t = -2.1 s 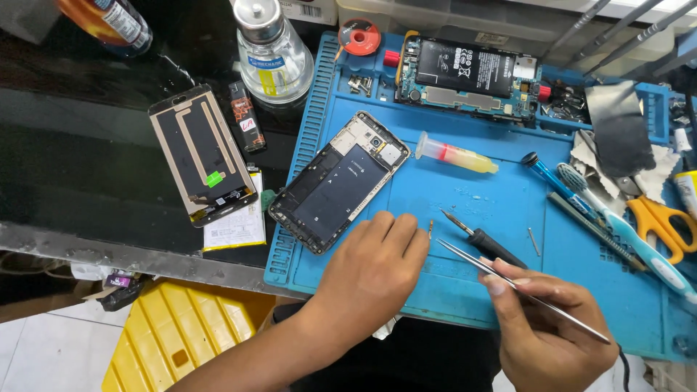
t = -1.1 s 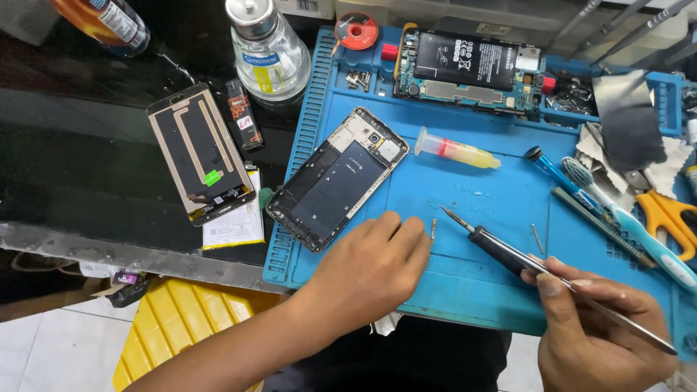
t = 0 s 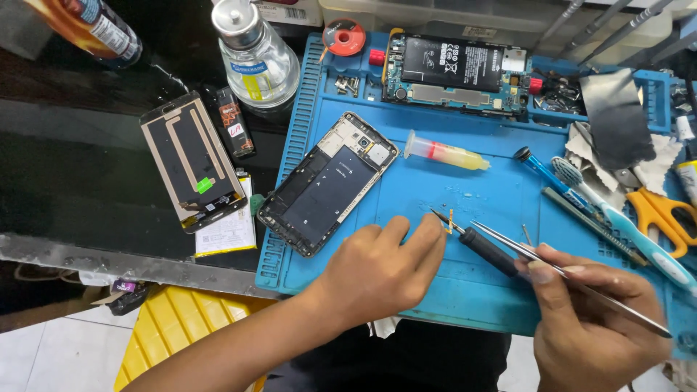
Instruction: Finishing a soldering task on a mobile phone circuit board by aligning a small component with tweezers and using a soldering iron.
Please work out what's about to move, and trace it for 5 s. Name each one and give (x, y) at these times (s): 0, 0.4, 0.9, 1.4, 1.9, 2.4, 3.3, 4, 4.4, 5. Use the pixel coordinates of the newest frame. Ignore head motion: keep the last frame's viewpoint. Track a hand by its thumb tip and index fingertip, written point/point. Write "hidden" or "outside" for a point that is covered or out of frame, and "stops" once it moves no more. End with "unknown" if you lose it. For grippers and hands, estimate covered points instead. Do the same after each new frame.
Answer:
silver metal tweezers: (571, 280) (547, 278) (612, 292) (589, 298) (556, 291) (559, 278) (544, 263) (603, 238) (543, 256) (528, 278)
small orange flex cable: (450, 223) (447, 218) (487, 276) (493, 271) (496, 262) (491, 268) (480, 280) (451, 224) (450, 220) (443, 222)
left hand: (427, 233)/(422, 240) (423, 229)/(425, 227) (446, 281)/(465, 272) (468, 288)/(474, 277) (484, 293)/(485, 274) (460, 268)/(466, 246) (458, 276)/(459, 290) (434, 227)/(441, 241) (436, 226)/(445, 239) (431, 228)/(439, 245)
right hand: (538, 252)/(569, 269) (517, 260)/(543, 275) (574, 298)/(596, 269) (529, 286)/(549, 282) (505, 282)/(529, 290) (508, 281)/(539, 287) (497, 282)/(511, 284) (592, 225)/(584, 181) (527, 245)/(529, 241) (500, 252)/(512, 257)

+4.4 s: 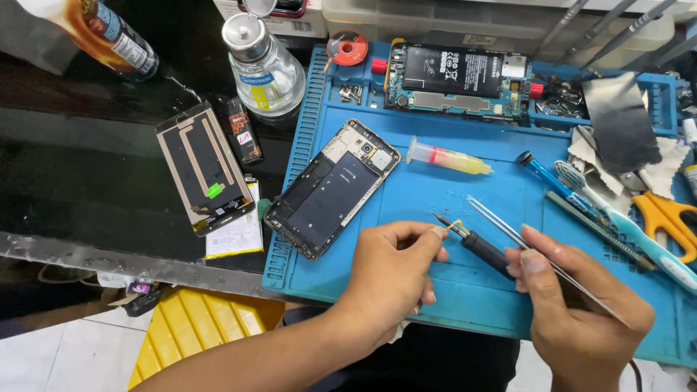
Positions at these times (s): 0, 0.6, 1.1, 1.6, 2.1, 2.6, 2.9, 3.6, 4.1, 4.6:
silver metal tweezers: (548, 261) (534, 283) stops
right hand: (532, 250)/(534, 246) (505, 257)/(518, 262) (504, 256)/(515, 263) (504, 257)/(515, 258) (502, 256)/(515, 261) (503, 257)/(516, 262) (503, 256)/(517, 263) (502, 256)/(515, 265) (502, 256)/(513, 259) (502, 258)/(513, 259)

